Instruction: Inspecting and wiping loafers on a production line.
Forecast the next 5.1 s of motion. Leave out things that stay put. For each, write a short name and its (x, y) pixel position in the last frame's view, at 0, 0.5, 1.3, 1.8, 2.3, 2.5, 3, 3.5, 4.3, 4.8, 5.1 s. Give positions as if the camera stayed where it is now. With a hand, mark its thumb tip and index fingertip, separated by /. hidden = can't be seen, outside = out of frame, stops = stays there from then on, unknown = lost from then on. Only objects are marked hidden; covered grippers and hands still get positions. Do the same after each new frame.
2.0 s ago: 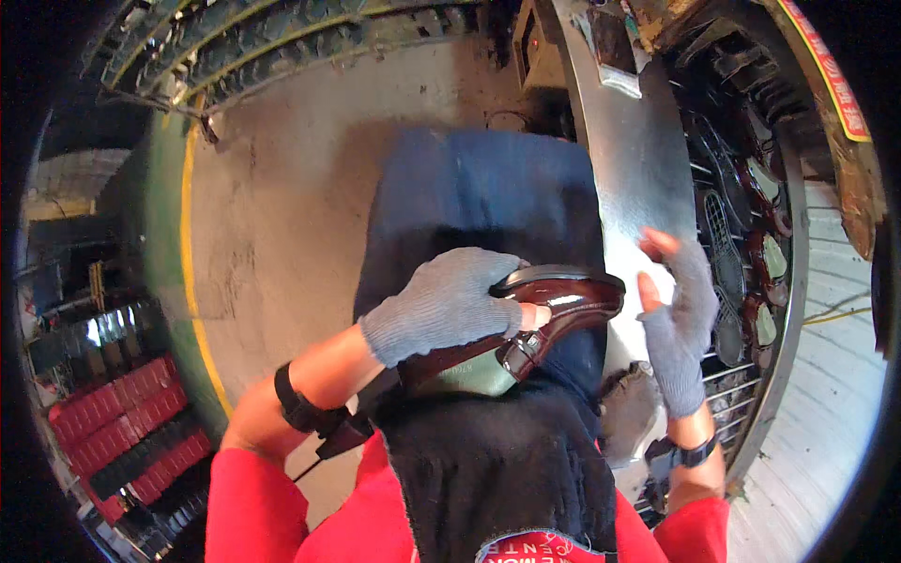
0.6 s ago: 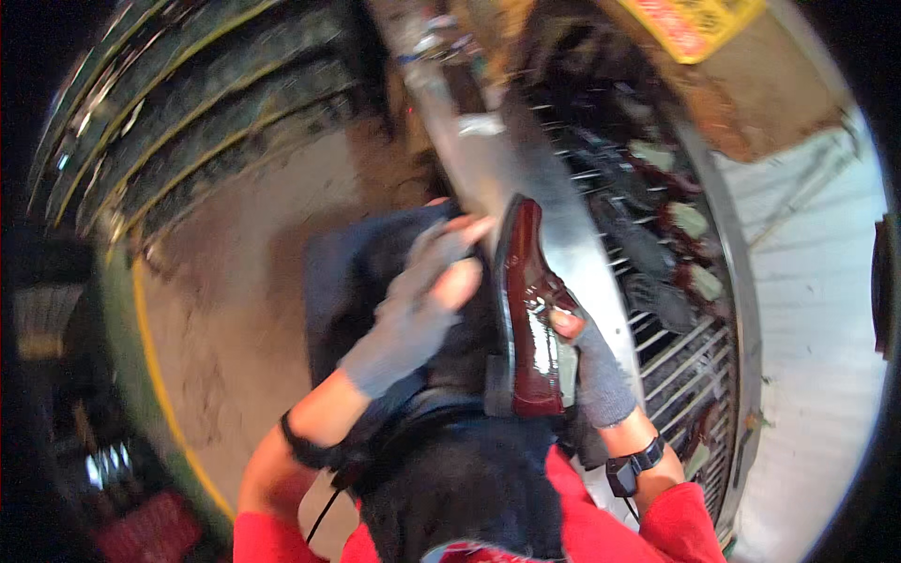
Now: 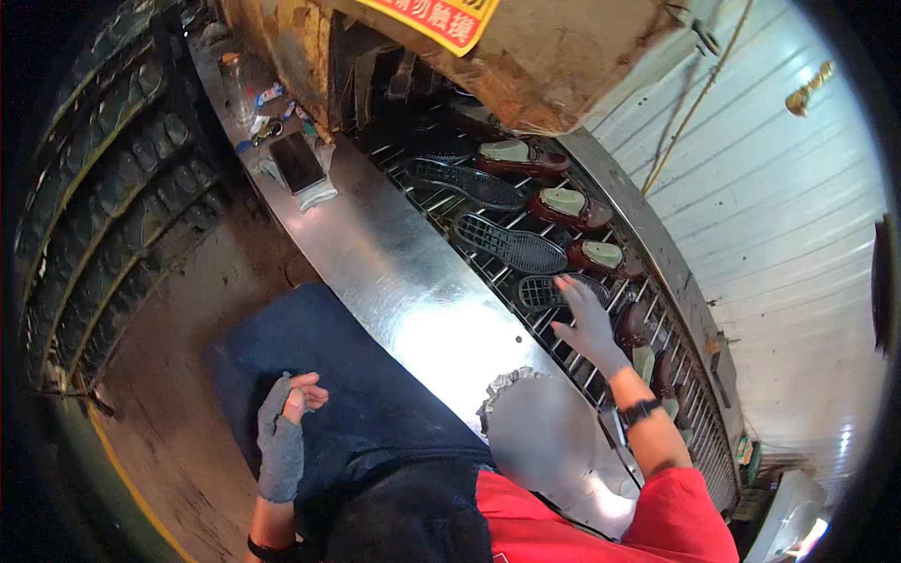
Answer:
glossy burgundy loafer on green last: (605, 258) (605, 258) (544, 323) (317, 469) (335, 479) (344, 472) (355, 449) (396, 399) (311, 433) (296, 451) (294, 463)
black rubber sole: (558, 293) (353, 372) (326, 410) (259, 400) (259, 400) (259, 400) (259, 400) (291, 425) (224, 445) (237, 418) (239, 431)
left hand: (296, 391)/(313, 378) (345, 359)/(362, 354) (321, 389)/(301, 347) (246, 451)/(266, 366) (214, 419)/(350, 415) (233, 388)/(348, 407) (264, 319)/(315, 291) (280, 339)/(301, 321) (203, 358)/(257, 313) (304, 466)/(256, 356) (306, 479)/(255, 379)
right hand: (559, 330)/(563, 285) (513, 319)/(518, 278) (565, 333)/(553, 327) (355, 468)/(335, 470) (378, 467)/(370, 502) (381, 431)/(366, 500) (416, 374)/(360, 477) (466, 336)/(373, 395) (361, 381)/(328, 410) (352, 408)/(326, 428) (348, 429)/(327, 443)

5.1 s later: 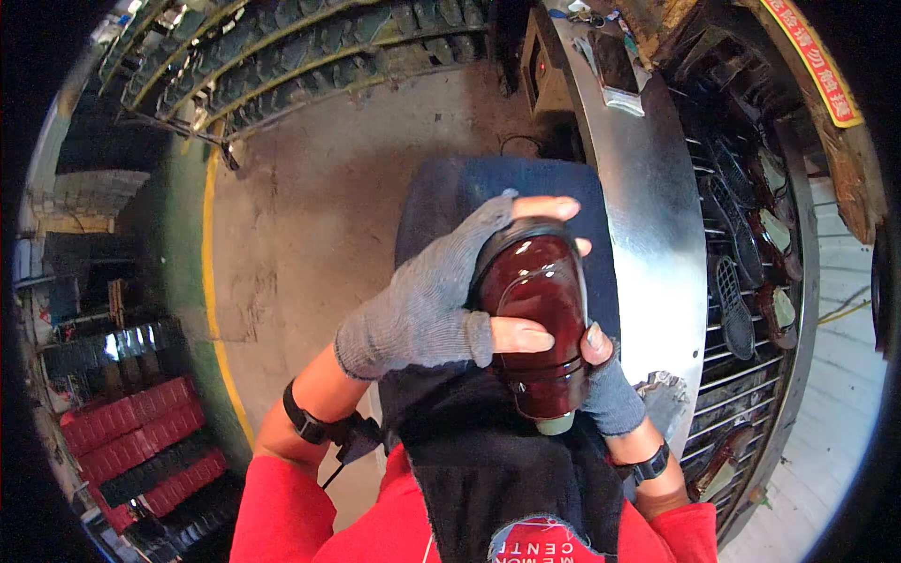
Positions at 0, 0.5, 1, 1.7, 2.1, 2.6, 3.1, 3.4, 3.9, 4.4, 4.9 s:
glossy burgundy loafer on green last: (535, 321) (530, 316) (594, 308) (578, 324) (576, 412) (566, 434) (600, 321) (521, 289) (499, 327) (508, 328) (544, 330)
black rubber sole: (496, 246) (536, 247) (564, 287) (540, 301) (527, 403) (518, 437) (542, 387) (572, 291) (549, 323) (571, 289) (538, 229)
left hand: (537, 346)/(548, 208) (423, 427)/(473, 208) (557, 230)/(568, 228) (540, 318)/(541, 255) (536, 315)/(547, 360) (548, 345)/(548, 367) (505, 250)/(533, 245) (478, 193)/(533, 212) (417, 221)/(506, 239) (414, 266)/(512, 233) (496, 313)/(474, 229)
right hand: (591, 321)/(517, 318) (659, 309)/(610, 290) (590, 336)/(606, 249) (549, 376)/(577, 284) (545, 473)/(583, 359) (553, 480)/(564, 377) (711, 191)/(560, 244) (440, 484)/(467, 422) (554, 371)/(551, 362) (502, 380)/(591, 248) (559, 360)/(562, 242)

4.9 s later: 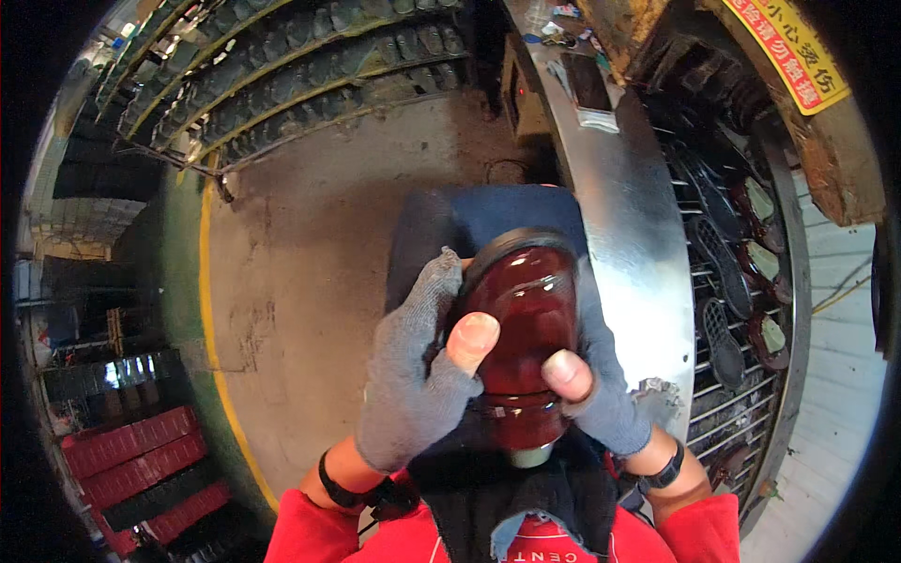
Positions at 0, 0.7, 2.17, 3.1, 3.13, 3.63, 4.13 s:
glossy burgundy loafer on green last: (521, 338) (518, 347) (532, 370) (544, 345) (544, 345) (550, 222) (477, 294)
black rubber sole: (504, 246) (504, 356) (418, 358) (420, 344) (420, 344) (516, 215) (468, 333)
left hand: (473, 323)/(454, 251) (546, 194)/(558, 210) (536, 327)/(514, 334) (561, 375)/(535, 350) (560, 371)/(535, 345) (522, 223)/(514, 183) (499, 161)/(519, 205)
right hand: (536, 363)/(536, 257) (590, 347)/(531, 329) (556, 332)/(558, 318) (571, 368)/(560, 335) (574, 366)/(562, 332) (549, 321)/(578, 243) (539, 367)/(541, 279)

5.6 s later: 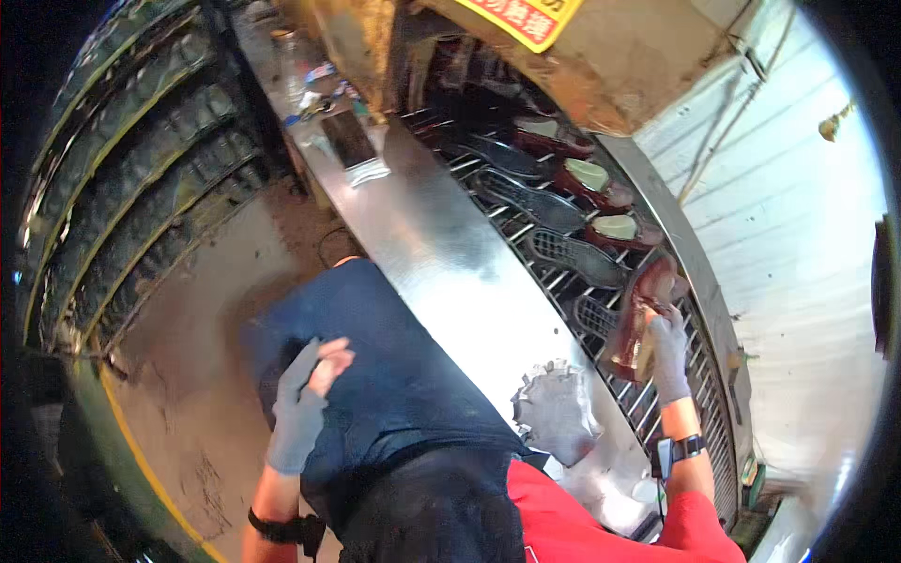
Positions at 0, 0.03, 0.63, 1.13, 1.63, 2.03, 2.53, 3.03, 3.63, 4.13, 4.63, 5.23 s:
glossy burgundy loafer on green last: (643, 318) (655, 329) (672, 394) (672, 394) (672, 394) (672, 394) (672, 394) (672, 394) (672, 394) (672, 394) (672, 394) hidden
glossy burgundy loafer on green last: (619, 232) (619, 232) (619, 232) (655, 292) (635, 307) (446, 349) (415, 378) (407, 371) (386, 388) (380, 410) (307, 460) (416, 377)
black rubber sole: (597, 317) (597, 317) (566, 306) (365, 369) (336, 451) (336, 451) (336, 451) (301, 389) (283, 388) (312, 366) (278, 406) (365, 392)
left hand: (339, 363)/(348, 340) (333, 365)/(344, 346) (367, 346)/(389, 344) (353, 373)/(351, 355) (292, 341)/(297, 314) (316, 343)/(300, 288) (340, 304)/(315, 280) (252, 310)/(306, 269) (249, 335)/(315, 289) (353, 438)/(310, 332) (295, 518)/(202, 415) (359, 368)/(347, 315)
right hand: (648, 317)/(652, 309) (659, 322)/(667, 315) (562, 336)/(573, 282) (671, 274)/(653, 284) (659, 329)/(624, 316) (498, 405)/(418, 364) (437, 381)/(401, 385) (440, 343)/(385, 383) (409, 358)/(379, 366) (408, 378)/(376, 383) (395, 441)/(361, 404) (418, 406)/(391, 340)

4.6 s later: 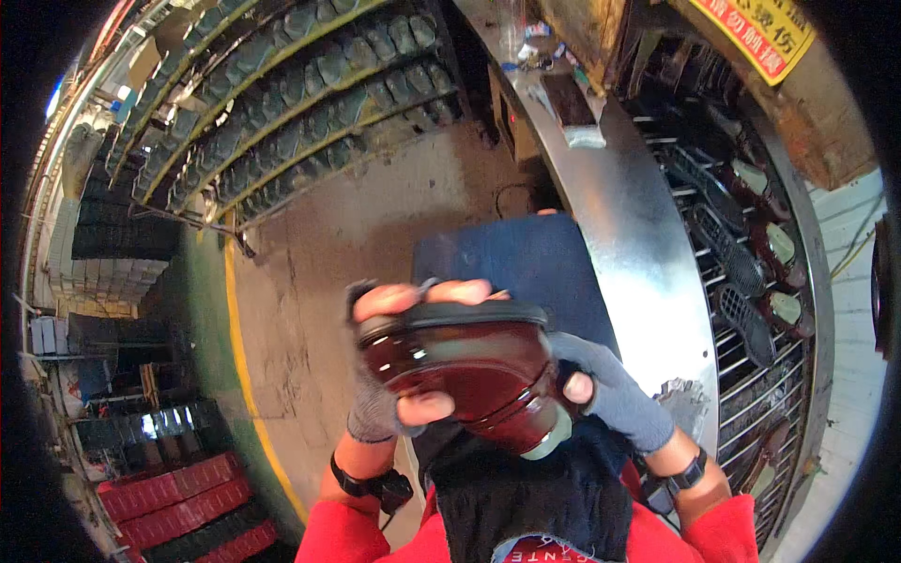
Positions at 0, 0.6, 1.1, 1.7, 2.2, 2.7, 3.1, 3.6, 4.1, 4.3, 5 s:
glossy burgundy loafer on green last: (472, 373) (568, 349) (551, 337) (562, 421) (513, 403) (503, 311) (476, 329) (505, 323) (480, 349) (473, 339) (776, 402)
black rubber sole: (458, 312) (545, 330) (534, 337) (538, 438) (522, 409) (567, 307) (536, 294) (526, 265) (496, 376) (504, 385) (757, 402)
left hand: (447, 425)/(399, 286) (560, 303)/(553, 253) (540, 348)/(528, 302) (535, 352)/(544, 384) (511, 328)/(535, 350) (474, 260)/(523, 267) (414, 298)/(491, 284) (477, 339)/(486, 294) (497, 221)/(515, 227) (487, 252)/(502, 229) (505, 308)/(520, 301)
right hand: (564, 384)/(532, 342) (591, 361)/(586, 291) (549, 395)/(562, 321) (550, 485)/(575, 401) (529, 449)/(547, 371) (467, 494)/(484, 431) (513, 351)/(551, 264) (516, 351)/(522, 245) (558, 281)/(502, 299) (594, 348)/(533, 338) (782, 398)/(779, 400)

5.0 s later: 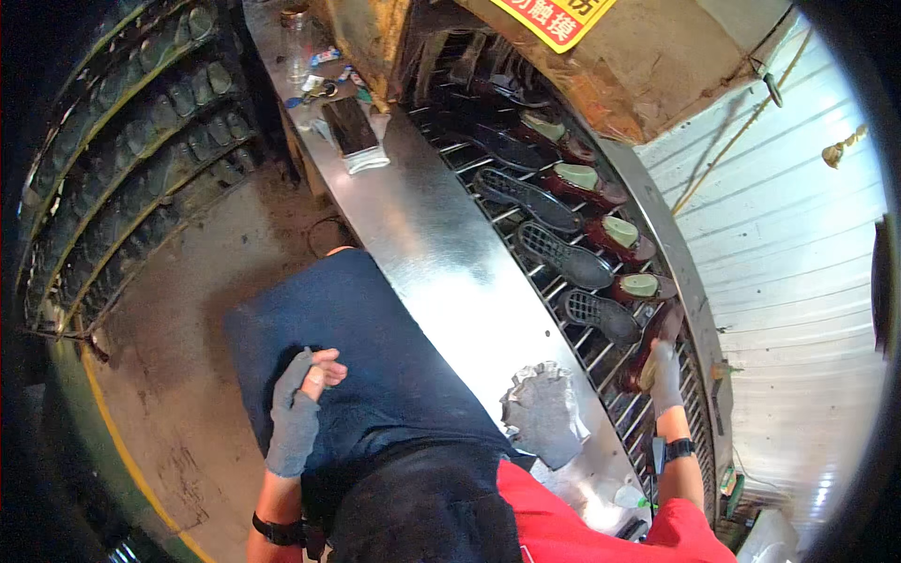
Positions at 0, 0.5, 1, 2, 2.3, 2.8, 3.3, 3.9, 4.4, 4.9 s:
glossy burgundy loafer on green last: (650, 349) (666, 368) hidden hidden hidden hidden hidden hidden hidden hidden
glossy burgundy loafer on green last: (642, 287) (642, 287) (649, 291) (384, 391) (359, 429) (375, 404) (328, 430) (336, 452) (287, 488) (379, 410)
black rubber sole: (600, 315) (598, 315) (360, 340) (370, 437) (336, 392) (317, 365) (303, 365) (319, 364) (300, 395) (382, 366)
left hand: (319, 369)/(334, 355) (319, 356)/(332, 347) (340, 348)/(348, 331) (333, 332)/(331, 270) (256, 339)/(325, 297) (237, 317)/(284, 269) (234, 332)/(308, 289) (360, 456)/(316, 351) (303, 552)/(200, 431) (345, 376)/(341, 310)
right hand: (656, 341)/(653, 343) (584, 332)/(588, 290) (632, 287)/(632, 298) (456, 417)/(441, 359) (411, 394)/(376, 400) (424, 361)/(381, 368) (393, 369)/(356, 372) (395, 410)/(360, 413) (416, 423)/(377, 418) (412, 414)/(379, 334)

